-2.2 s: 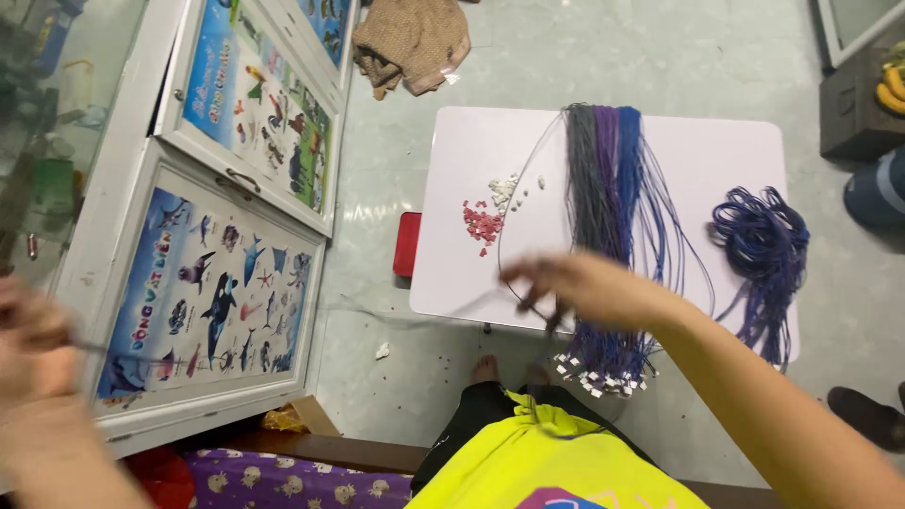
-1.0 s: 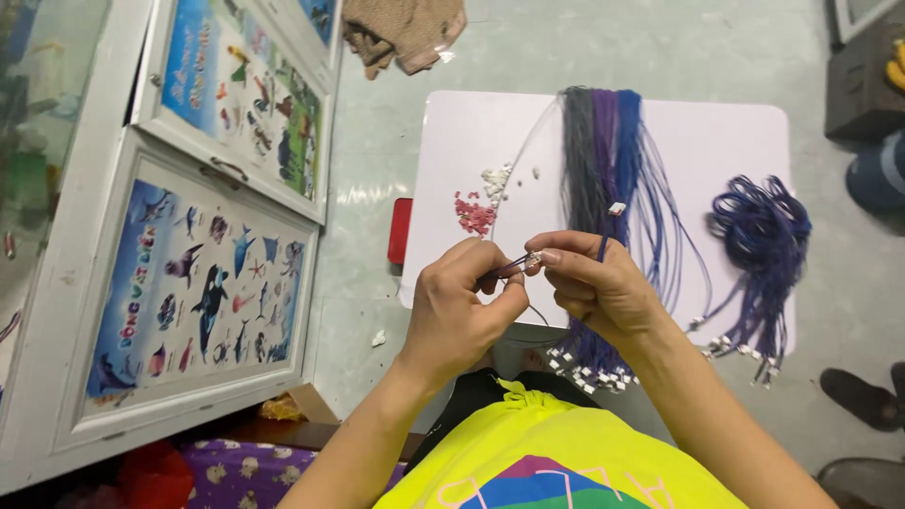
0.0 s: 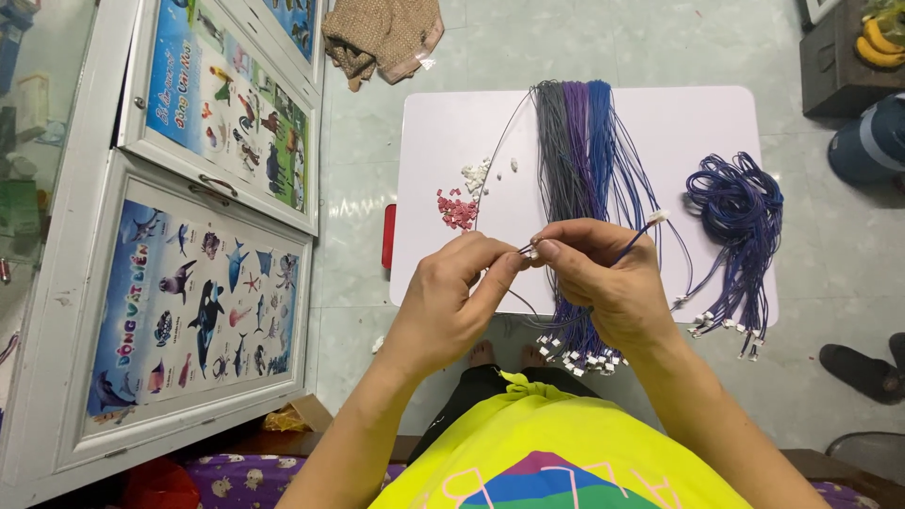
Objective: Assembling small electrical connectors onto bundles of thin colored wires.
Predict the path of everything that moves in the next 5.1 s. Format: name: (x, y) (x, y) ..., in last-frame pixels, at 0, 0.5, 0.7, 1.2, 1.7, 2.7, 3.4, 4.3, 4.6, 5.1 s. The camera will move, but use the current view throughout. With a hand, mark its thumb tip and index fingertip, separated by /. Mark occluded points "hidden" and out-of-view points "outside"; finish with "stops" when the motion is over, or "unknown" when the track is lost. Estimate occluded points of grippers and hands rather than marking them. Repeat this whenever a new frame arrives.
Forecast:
blue, purple and grey wire set with white plug: (520, 253) (500, 254) (510, 258) (522, 255) (520, 260) (519, 267) (521, 264) (509, 288) (510, 280) (500, 262)
left hand: (513, 260)/(519, 259) (520, 250)/(513, 256) (520, 253)/(511, 260) (514, 250)/(506, 262) (514, 256)/(514, 259) (510, 267)/(507, 270) (513, 265)/(503, 269) (462, 234)/(456, 231) (466, 237)/(460, 236) (516, 259)/(519, 247)
right hand: (554, 251)/(542, 239) (553, 257)/(541, 243) (560, 253)/(551, 238) (555, 257)/(547, 242) (545, 258)/(537, 249) (556, 254)/(536, 249) (548, 255)/(533, 247) (539, 274)/(531, 276) (539, 266)/(531, 268) (542, 256)/(540, 239)

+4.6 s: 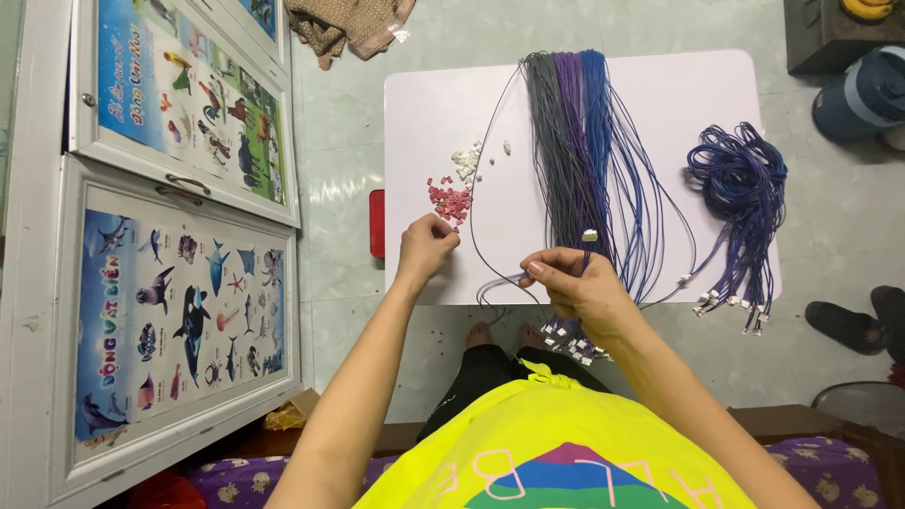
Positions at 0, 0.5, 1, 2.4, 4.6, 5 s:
blue, purple and grey wire set with white plug: (506, 281) (495, 267) (502, 271) (512, 259) (502, 269) (504, 261)
small white connector housing: hidden (524, 258) (531, 266) (535, 250) hidden (553, 133)
left hand: (455, 235)/(449, 234) (513, 265)/(514, 251) (521, 272)/(524, 261) (502, 269)/(518, 272) (177, 325)/(186, 331) (503, 262)/(529, 275)
right hand: (535, 266)/(526, 268) (539, 259)/(535, 239) (543, 268)/(530, 274) (550, 255)/(532, 259) (877, 88)/(885, 108) (553, 149)/(531, 177)

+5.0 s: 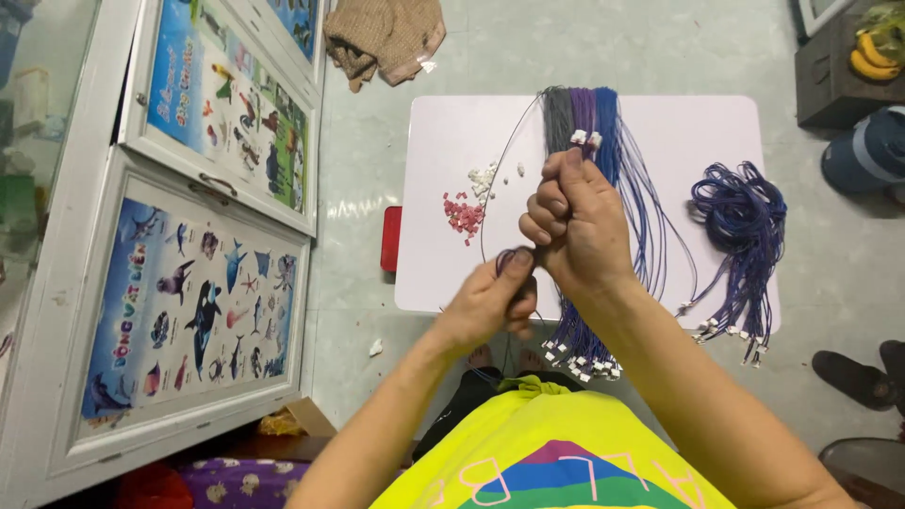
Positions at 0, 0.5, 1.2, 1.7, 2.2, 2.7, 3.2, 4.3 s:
blue, purple and grey wire set with white plug: (523, 254) (526, 249) (522, 286) (545, 243) (539, 267) (534, 289) (533, 293) hidden
small white connector housing: (578, 137) (581, 195) hidden hidden hidden hidden hidden hidden
left hand: (521, 256)/(544, 274) (521, 302)/(513, 319) (505, 296)/(512, 295) (481, 358)/(485, 352) (540, 308)/(536, 296) (520, 286)/(532, 272) (480, 257)/(503, 247) (555, 338)/(545, 337)
right hand: (577, 152)/(555, 176) (512, 267)/(490, 273) (535, 248)/(540, 231) (600, 227)/(579, 233) (568, 253)/(560, 289) (550, 284)/(546, 298) (565, 282)/(547, 299) (601, 310)/(590, 297)

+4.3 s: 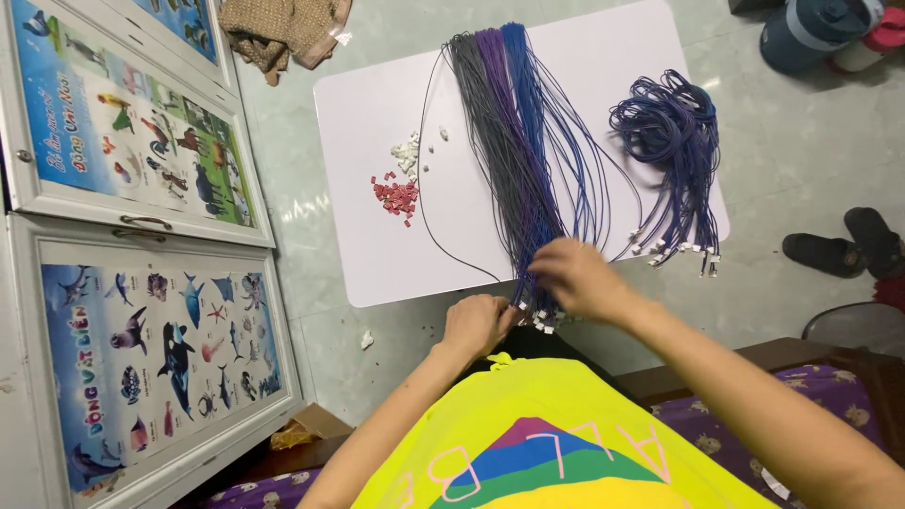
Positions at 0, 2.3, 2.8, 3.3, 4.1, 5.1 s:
blue, purple and grey wire set with white plug: (520, 294) hidden (345, 415) (138, 461) (333, 258) (406, 233)
left hand: (514, 311)/(505, 312) (236, 478)/(247, 474) (7, 416)/(12, 423) outside (323, 255)/(325, 257) (429, 244)/(408, 252)

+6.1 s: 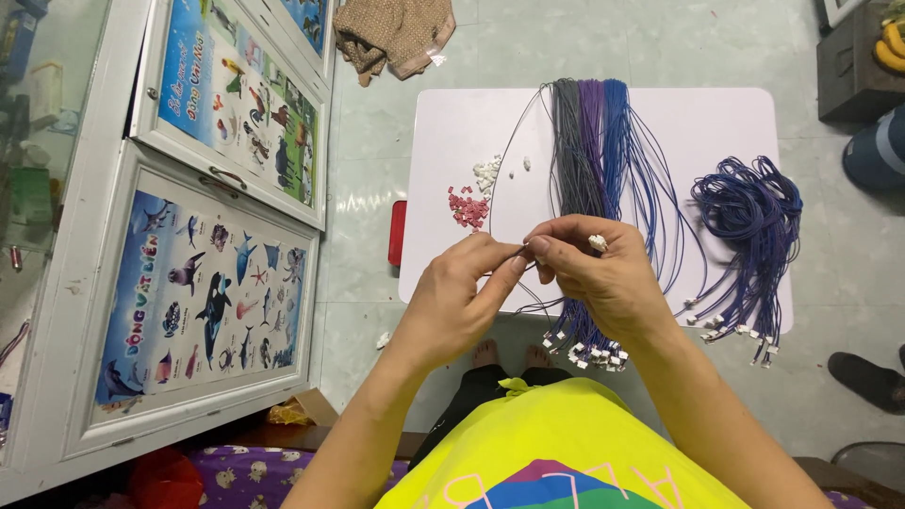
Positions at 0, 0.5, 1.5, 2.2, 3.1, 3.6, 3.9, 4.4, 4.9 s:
blue, purple and grey wire set with white plug: (523, 253) (508, 258) (523, 272) (523, 266) (509, 284) (507, 264) (510, 268) (504, 270) (522, 287)
small white connector housing: (534, 244) (543, 250) hidden (543, 257) hidden hidden hidden (531, 264) hidden
left hand: (519, 265)/(524, 257) (524, 266)/(514, 259) (514, 264)/(509, 275) (509, 272)/(499, 271) (473, 231)/(465, 223) (511, 236)/(514, 238) (509, 252)/(514, 243) (516, 267)/(524, 254) (523, 270)/(531, 251)
right hand: (545, 242)/(533, 241) (560, 232)/(542, 238) (540, 256)/(528, 243) (557, 242)/(540, 244) (533, 267)/(524, 273) (526, 246)/(516, 246) (533, 252)/(523, 254) (544, 259)/(529, 263) (547, 257)/(537, 267)

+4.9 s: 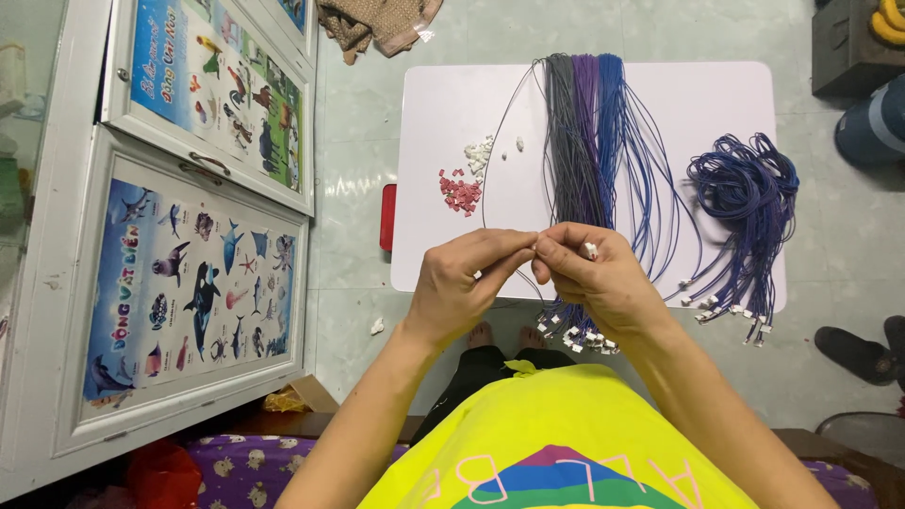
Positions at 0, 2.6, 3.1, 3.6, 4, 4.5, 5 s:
blue, purple and grey wire set with white plug: (523, 273) (475, 303) (462, 324) (528, 238) (527, 233) (519, 227) (520, 225)
small white connector housing: hidden hidden hidden (568, 142) (574, 142) (553, 155) (553, 149)
left hand: (524, 255)/(532, 236) (57, 332)/(75, 350) (323, 248)/(335, 261) (514, 253)/(523, 265) (532, 264)/(525, 292) (525, 271)/(524, 272) (505, 279)/(506, 284)
right hand: (548, 241)/(538, 252) (893, 164)/(902, 188) (590, 140)/(615, 179) (569, 155)/(548, 173) (580, 153)/(555, 168) (514, 227)/(502, 234) (517, 223)/(503, 231)

